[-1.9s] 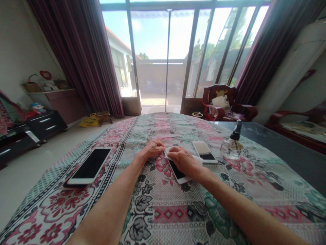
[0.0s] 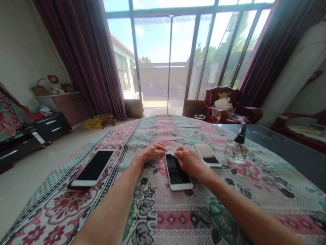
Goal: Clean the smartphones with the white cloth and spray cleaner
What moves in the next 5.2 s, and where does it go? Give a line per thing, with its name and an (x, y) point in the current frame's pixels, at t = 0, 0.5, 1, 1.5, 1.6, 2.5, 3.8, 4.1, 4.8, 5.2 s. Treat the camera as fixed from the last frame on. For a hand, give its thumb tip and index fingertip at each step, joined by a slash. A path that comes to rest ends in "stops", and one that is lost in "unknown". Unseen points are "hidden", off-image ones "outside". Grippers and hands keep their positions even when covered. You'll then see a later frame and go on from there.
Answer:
white cloth: (173, 151) (167, 153) (174, 155) (180, 156) (180, 157) (186, 161) (202, 165) (202, 165) (202, 167) (201, 168)
right hand: (177, 157)/(174, 160) (171, 159)/(165, 160) unknown

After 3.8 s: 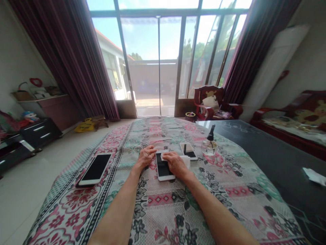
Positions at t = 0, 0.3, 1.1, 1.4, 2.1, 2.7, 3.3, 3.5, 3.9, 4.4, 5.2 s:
white cloth: (182, 160) (182, 160) (182, 162) (181, 162) (186, 164) (189, 165) (187, 165) (190, 165) (181, 169) (185, 171) (179, 171)
right hand: (168, 160)/(160, 160) (167, 160)/(161, 159) (165, 162)/(162, 167) (164, 164)/(162, 170) (170, 166)/(166, 171) (173, 167)/(169, 172) (170, 167)/(165, 172) (174, 168)/(169, 174) (164, 175)/(160, 180) (167, 177)/(165, 184) (162, 179)/(160, 185)

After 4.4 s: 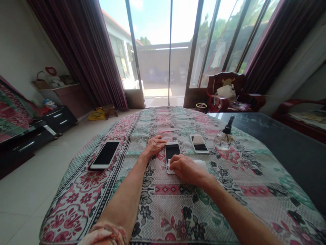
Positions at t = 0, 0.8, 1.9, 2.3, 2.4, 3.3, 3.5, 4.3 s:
white cloth: (195, 164) (188, 164) (201, 166) (193, 162) (192, 158) (192, 154) (188, 152) (186, 152)
right hand: (176, 168)/(172, 175) (170, 170)/(167, 175) (181, 167)/(176, 171) (170, 158)/(167, 161) (170, 153)/(167, 155) (172, 149)/(168, 150) (168, 147)/(165, 149) (167, 149)/(163, 151)

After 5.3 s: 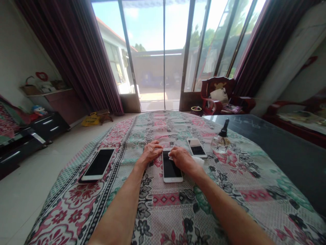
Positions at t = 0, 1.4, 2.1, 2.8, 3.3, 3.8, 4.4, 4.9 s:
white cloth: (195, 161) (188, 167) (187, 172) (193, 174) (193, 183) (196, 175) (201, 173) (201, 173)
left hand: (161, 150)/(163, 149) (161, 150)/(163, 149) (162, 150)/(163, 149) (162, 150)/(163, 149) (161, 150)/(163, 149) (162, 150)/(163, 150) (172, 155)/(168, 152) (171, 171)/(176, 148)
right hand: (173, 156)/(171, 160) (166, 169)/(164, 173) (165, 177)/(162, 181) (171, 179)/(171, 187) (180, 177)/(178, 185) (182, 155)/(179, 156) (185, 154)/(182, 155) (187, 152)/(183, 153)

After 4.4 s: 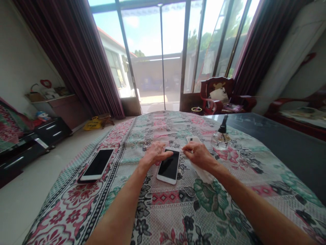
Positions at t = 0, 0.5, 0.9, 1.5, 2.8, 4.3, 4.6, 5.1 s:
white smartphone with black screen: (169, 165) (167, 161) (167, 157) (167, 152) hidden (164, 152) stops
white cloth: (201, 170) (201, 170) (200, 169) (196, 168) (194, 169) (194, 169) (193, 168) (188, 171)
left hand: (171, 153)/(167, 150) (171, 169)/(175, 146) (170, 165)/(176, 144) (167, 161)/(175, 143) unknown
right hand: (184, 151)/(181, 153) (186, 150)/(182, 151) (186, 149)/(182, 150) (183, 147)/(178, 148) (182, 149)/(178, 149) (182, 148)/(179, 148) (180, 147)/(178, 147) (177, 149)/(174, 151)

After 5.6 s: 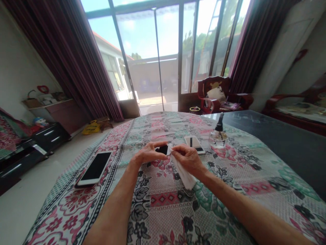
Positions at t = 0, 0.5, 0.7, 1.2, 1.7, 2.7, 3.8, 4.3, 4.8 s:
white smartphone with black screen: (160, 150) (161, 152) (162, 152) (163, 153) (161, 152) (162, 155) (170, 160) (170, 160) hidden
white cloth: (184, 173) (184, 173) (184, 172) (183, 170) (181, 174) (184, 171) (165, 157) (171, 154) (165, 155)
left hand: (165, 157)/(168, 143) (165, 159)/(169, 145) (166, 160)/(169, 145) (168, 162)/(171, 146) (166, 160)/(169, 146) (153, 150)/(153, 148) (166, 170)/(169, 146) (166, 169)/(169, 146) unknown
right hand: (173, 151)/(171, 152) (173, 151)/(172, 152) (173, 151)/(172, 152) (174, 150)/(175, 151) (171, 153)/(172, 155) (174, 154)/(172, 155) (167, 159)/(163, 162) (173, 156)/(170, 161) (167, 157)/(164, 159)

